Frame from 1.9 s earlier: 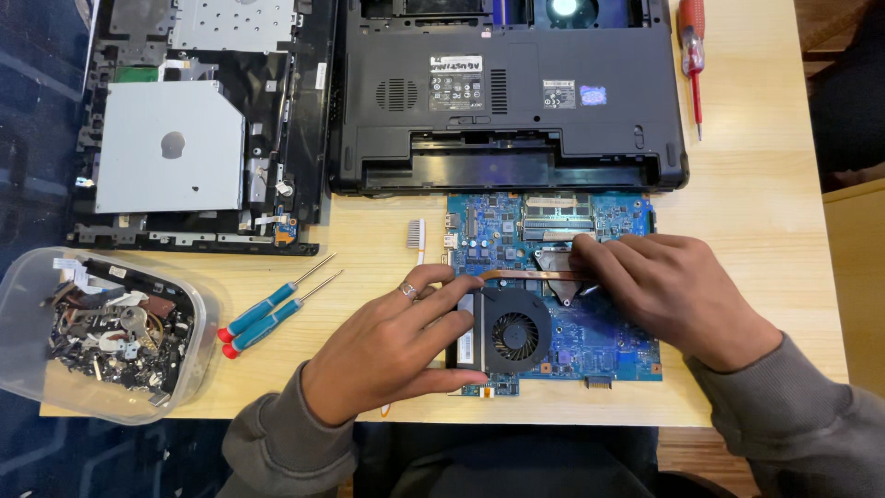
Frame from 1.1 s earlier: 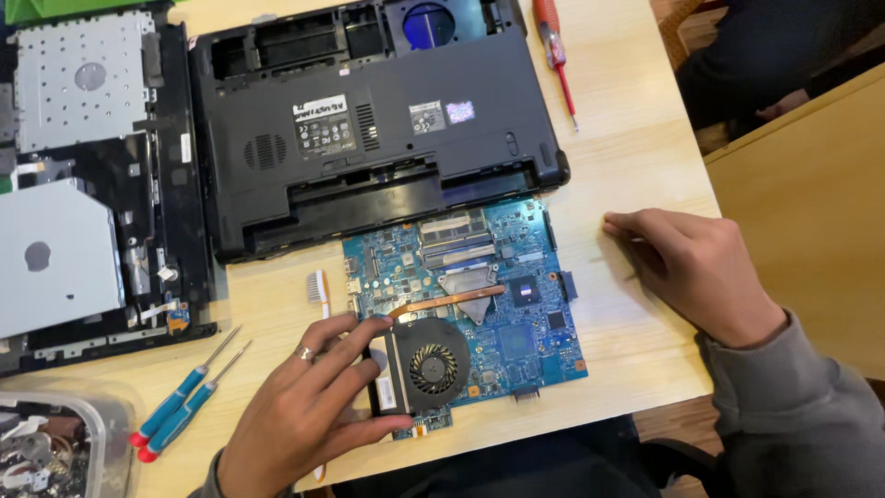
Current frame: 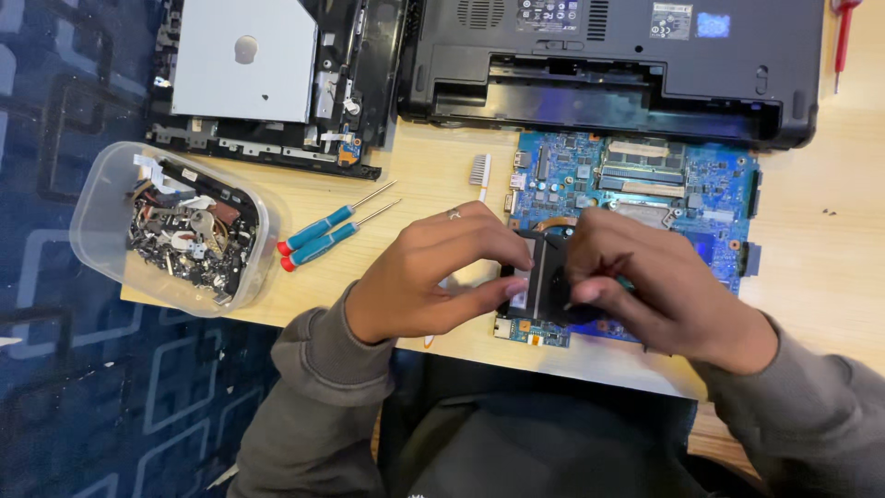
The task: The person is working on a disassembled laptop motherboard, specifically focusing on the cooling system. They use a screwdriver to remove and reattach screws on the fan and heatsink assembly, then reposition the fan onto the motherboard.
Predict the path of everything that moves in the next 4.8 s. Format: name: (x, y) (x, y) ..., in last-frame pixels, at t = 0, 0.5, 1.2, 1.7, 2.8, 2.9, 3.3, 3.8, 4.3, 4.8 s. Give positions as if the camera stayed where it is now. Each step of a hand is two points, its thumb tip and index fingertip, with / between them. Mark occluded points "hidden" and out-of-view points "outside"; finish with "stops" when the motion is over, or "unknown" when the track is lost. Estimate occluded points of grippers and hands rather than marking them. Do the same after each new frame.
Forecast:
thin red screwdriver: (608, 273) (677, 268) (645, 284) (640, 279) hidden hidden hidden hidden hidden hidden
left hand: (522, 283)/(524, 270) (515, 252)/(515, 249) (519, 254)/(515, 248) (567, 299)/(569, 284) (674, 333)/(632, 340) (675, 334)/(630, 345) (653, 348)/(662, 339) (649, 314)/(639, 322) (663, 344)/(664, 315) (661, 332)/(600, 346)
right hand: (589, 288)/(590, 288) (664, 292)/(650, 297) (625, 310)/(614, 316) (628, 302)/(615, 316) (646, 333)/(636, 324) (646, 336)/(634, 323) (638, 324)/(647, 342) (625, 316)/(623, 327) (650, 311)/(630, 332) (643, 332)/(616, 326)

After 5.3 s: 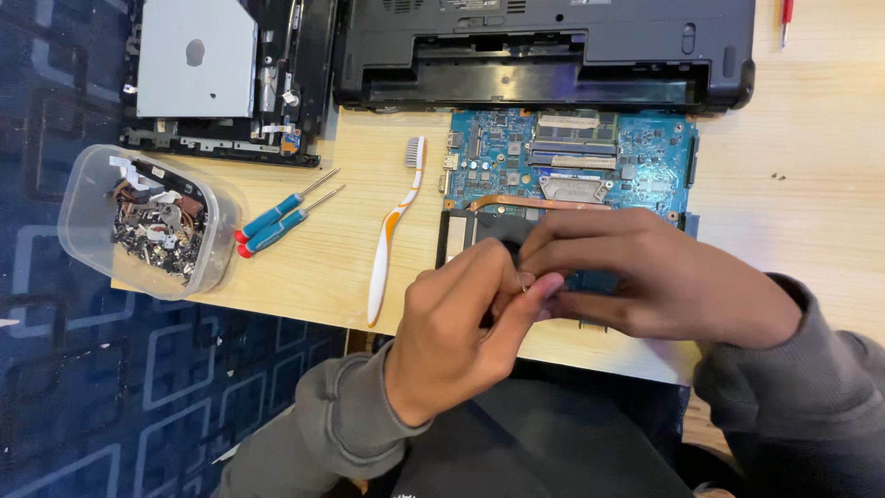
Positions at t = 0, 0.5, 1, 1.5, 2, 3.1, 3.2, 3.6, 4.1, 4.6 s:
thin red screwdriver: hidden hidden hidden hidden (525, 296) outside outside outside outside outside
left hand: (551, 288)/(502, 308) (542, 301)/(494, 317) (542, 316)/(544, 301) (560, 309)/(526, 294) (562, 316)/(519, 296) (526, 297)/(525, 289) (519, 292)/(524, 287) (508, 299)/(536, 292) (718, 153)/(749, 166) (689, 143)/(721, 122)
right hand: (537, 305)/(534, 299) (562, 302)/(532, 315) (568, 287)/(542, 314) (544, 296)/(547, 305) (541, 298)/(537, 305) (803, 52)/(768, 53) (841, 30)/(801, 32) (870, 7)/(842, 19) outside outside

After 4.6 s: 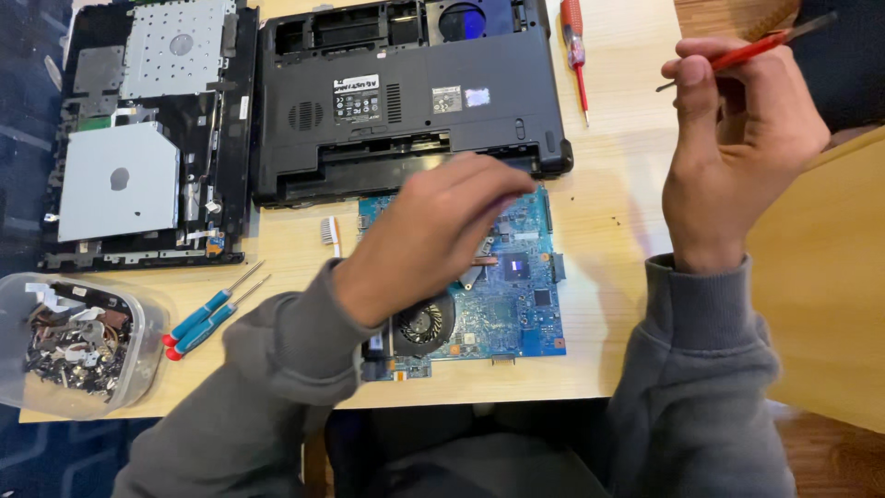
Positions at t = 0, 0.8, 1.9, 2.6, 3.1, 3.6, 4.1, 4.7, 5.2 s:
thin red screwdriver: (747, 51) (571, 147) hidden hidden hidden hidden hidden hidden hidden
left hand: (513, 205)/(529, 189) (365, 239)/(379, 221) (344, 308)/(347, 309) (337, 340)/(361, 342) (336, 336)/(348, 340) (341, 327)/(357, 333) (333, 335)/(352, 332) (358, 350)/(368, 341) (361, 359)/(353, 358)
right hand: (701, 49)/(682, 61) (552, 157)/(534, 173) (412, 337)/(411, 345) (401, 345)/(396, 351) (383, 339)/(381, 350) (380, 336)/(388, 348) (391, 340)/(381, 344) (371, 357)/(381, 346) (362, 367)/(368, 357)

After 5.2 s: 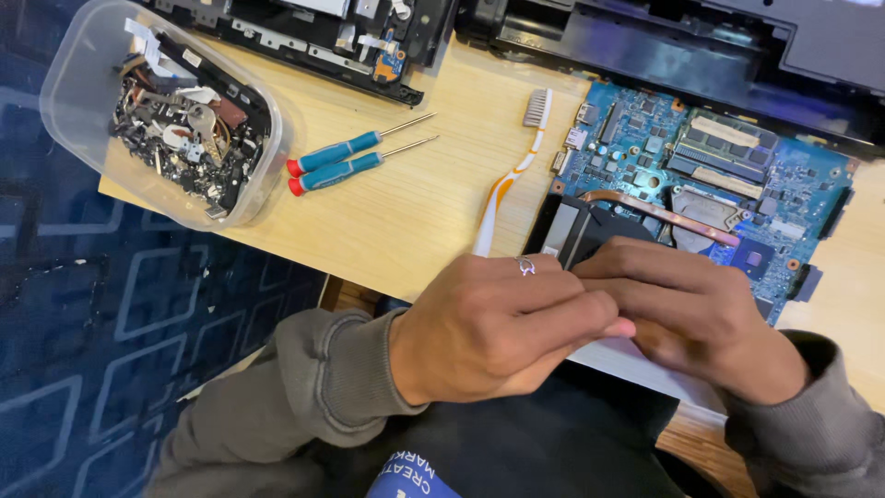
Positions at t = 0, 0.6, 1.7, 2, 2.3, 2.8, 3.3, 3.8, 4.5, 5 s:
thin red screwdriver: hidden hidden hidden (600, 297) (693, 207) (715, 207) (617, 274) (626, 278) hidden hidden
left hand: (624, 327)/(599, 315) (626, 314)/(596, 312) (610, 326)/(576, 313) (632, 338)/(575, 294) (569, 300)/(572, 275) (567, 296)/(557, 298) (618, 297)/(637, 260) (620, 294)/(634, 268) (632, 331)/(641, 325) (603, 320)/(610, 297)
right hand: (610, 332)/(575, 305) (599, 303)/(591, 298) (606, 317)/(573, 320) (605, 313)/(576, 302) (647, 239)/(627, 226) (659, 242)/(645, 222) (608, 305)/(597, 283) (604, 309)/(594, 284) (619, 330)/(588, 321) (607, 335)/(576, 299)

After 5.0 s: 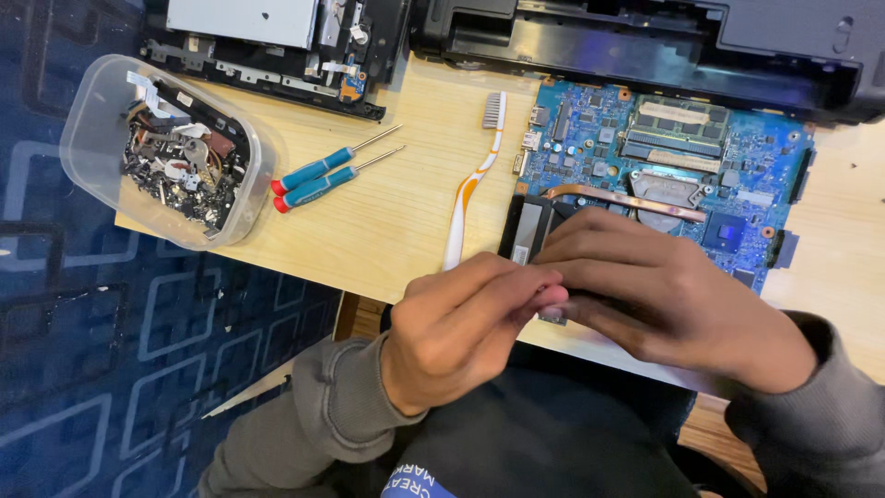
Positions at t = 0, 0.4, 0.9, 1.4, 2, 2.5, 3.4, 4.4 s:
left hand: (552, 301)/(554, 278) (570, 299)/(564, 284) (552, 300)/(559, 283) (556, 303)/(564, 286) (561, 297)/(563, 279) (577, 320)/(558, 313) (563, 299)/(518, 301) (552, 303)/(555, 285)
right hand: (557, 315)/(530, 284) (571, 294)/(563, 308) (553, 301)/(549, 286) (560, 300)/(554, 300) (553, 300)/(556, 286) (566, 309)/(539, 289) (547, 310)/(538, 277) (554, 313)/(545, 290)

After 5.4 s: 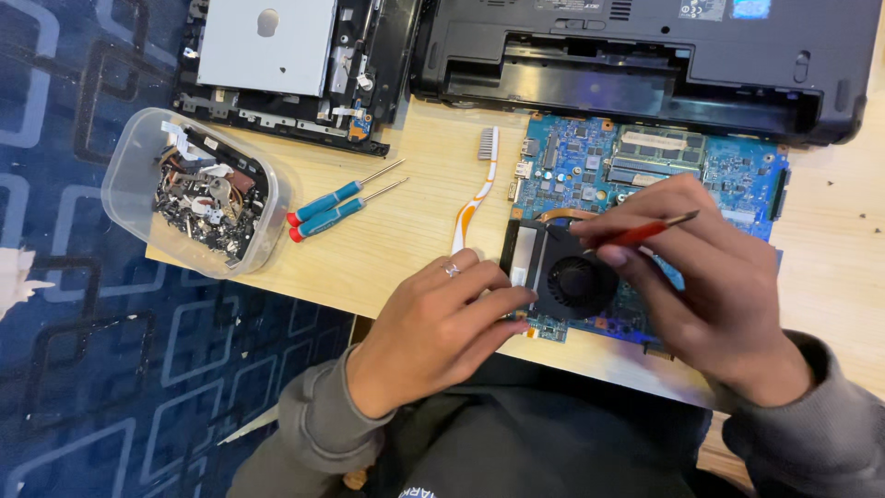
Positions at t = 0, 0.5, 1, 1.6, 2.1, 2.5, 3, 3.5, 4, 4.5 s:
thin red screwdriver: (639, 232) outside outside outside (884, 326) (781, 328) (669, 330) hidden hidden hidden
black cooling fan: (571, 275) (571, 275) (571, 275) (571, 275) (566, 274) (567, 273) (568, 293) (580, 309) (584, 318) (580, 317)
left hand: (529, 322)/(530, 297) (553, 327)/(546, 313) (868, 226)/(845, 220) (608, 306)/(638, 251) (533, 318)/(555, 242) (533, 316)/(513, 268) (529, 308)/(496, 262) (514, 274)/(500, 238) (526, 278)/(493, 259) (530, 289)/(499, 269)
right hand: (605, 252)/(586, 233) outside/(883, 279) outside outside outside outside (589, 359)/(665, 365) (610, 356)/(648, 283) (610, 353)/(658, 287) (608, 352)/(640, 291)

